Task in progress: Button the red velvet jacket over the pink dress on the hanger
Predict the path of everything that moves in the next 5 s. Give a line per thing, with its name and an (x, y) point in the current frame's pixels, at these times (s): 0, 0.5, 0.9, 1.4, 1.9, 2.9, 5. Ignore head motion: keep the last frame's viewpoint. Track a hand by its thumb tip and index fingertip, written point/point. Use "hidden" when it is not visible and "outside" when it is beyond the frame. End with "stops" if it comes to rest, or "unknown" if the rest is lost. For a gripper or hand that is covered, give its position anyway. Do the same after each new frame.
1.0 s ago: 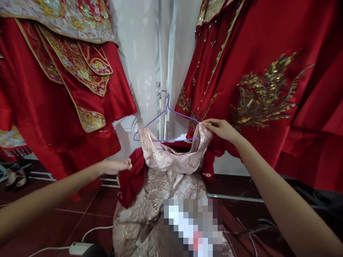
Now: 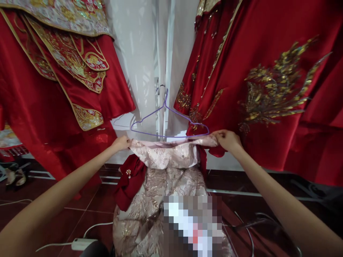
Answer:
red velvet jacket: (130, 181) (130, 181) (130, 181) (130, 181) (130, 181) (130, 181) (148, 143)
pink brocade dress: (167, 196) (169, 204) (169, 202) (169, 201) (171, 203) (173, 198) (169, 201)
left hand: (133, 141)/(130, 146) (166, 144)/(166, 146) (161, 146)/(162, 148) (161, 147)/(162, 148) (171, 148)/(171, 149) (127, 137)/(129, 138) (151, 117)/(152, 121)
right hand: (215, 133)/(214, 134) (211, 135)/(210, 136) (219, 130)/(218, 131) (221, 129)/(220, 129) (195, 118)/(194, 117) (195, 117)/(195, 115) unknown

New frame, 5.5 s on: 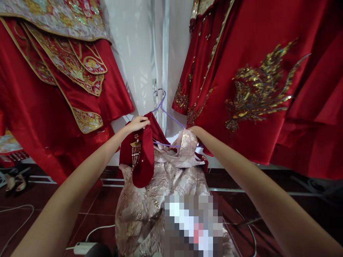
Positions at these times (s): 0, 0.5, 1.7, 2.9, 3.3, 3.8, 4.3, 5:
red velvet jacket: (144, 146) (148, 139) (163, 138) (164, 146) (163, 146) (162, 148) (165, 146) (165, 146)
left hand: (149, 122)/(147, 127) (148, 123)/(144, 126) (155, 130)/(153, 131) (160, 145)/(161, 142) (160, 142)/(162, 143) (161, 143)/(161, 147) (162, 141)/(166, 143) (168, 142)/(169, 145)

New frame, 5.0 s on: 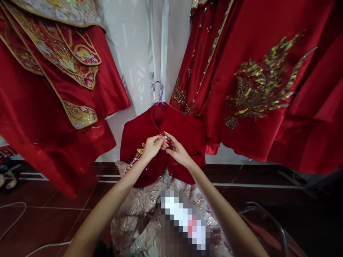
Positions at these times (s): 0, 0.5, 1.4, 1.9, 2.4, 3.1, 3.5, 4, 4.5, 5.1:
left hand: (165, 139)/(167, 142) (147, 148)/(144, 145) (145, 149)/(145, 146) (146, 149)/(146, 145) (145, 147)/(146, 144) (152, 169)/(145, 159) (149, 166)/(144, 162) (150, 164)/(147, 163) (151, 168)/(149, 166) (151, 166)/(150, 164)
right hand: (166, 151)/(164, 133) (188, 144)/(183, 136) (149, 152)/(147, 143) (149, 145)/(147, 137) (149, 145)/(146, 137) (167, 152)/(163, 156) (160, 164)/(162, 162) (155, 163)/(156, 162) (151, 163)/(153, 163) (154, 162)/(154, 162)

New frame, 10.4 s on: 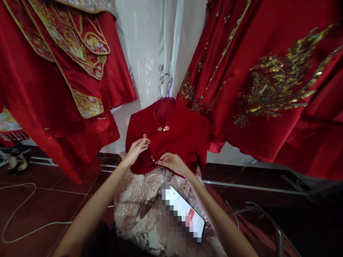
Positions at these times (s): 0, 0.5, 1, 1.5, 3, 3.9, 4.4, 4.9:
red velvet jacket: (167, 138) (168, 138) (169, 138) (171, 138) (138, 173) stops
pink brocade dress: (162, 196) (162, 196) (162, 196) (162, 196) (168, 181) (167, 187) (168, 191) (170, 189)
purple wire hanger: (168, 96) (168, 96) (168, 96) (168, 96) (170, 111) (166, 113) stops
left hand: (147, 141)/(149, 142) (159, 134)/(159, 136) (168, 131)/(168, 129) (159, 127)/(161, 126) unknown
right hand: (160, 163)/(161, 160) (160, 167)/(162, 161) (167, 173)/(167, 167) (164, 122)/(164, 116) (206, 115)/(205, 113) unknown

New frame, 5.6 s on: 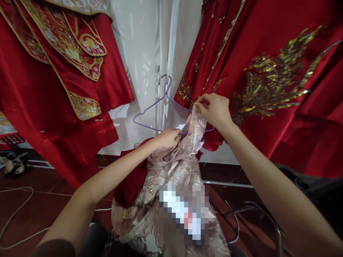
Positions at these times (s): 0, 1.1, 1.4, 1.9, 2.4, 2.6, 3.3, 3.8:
left hand: (179, 138)/(179, 138) (134, 132)/(132, 135) (133, 130)/(133, 132) (135, 125)/(135, 125) (131, 129)/(131, 129) (130, 130)/(131, 130) (137, 115)/(137, 116) (130, 163)/(134, 154)
right hand: (196, 104)/(198, 106) (196, 113)/(198, 116) (198, 111)/(199, 115) (196, 114)/(196, 117) (199, 111)/(200, 114) (199, 111)/(200, 114) (192, 119)/(191, 120) (192, 120)/(192, 121)

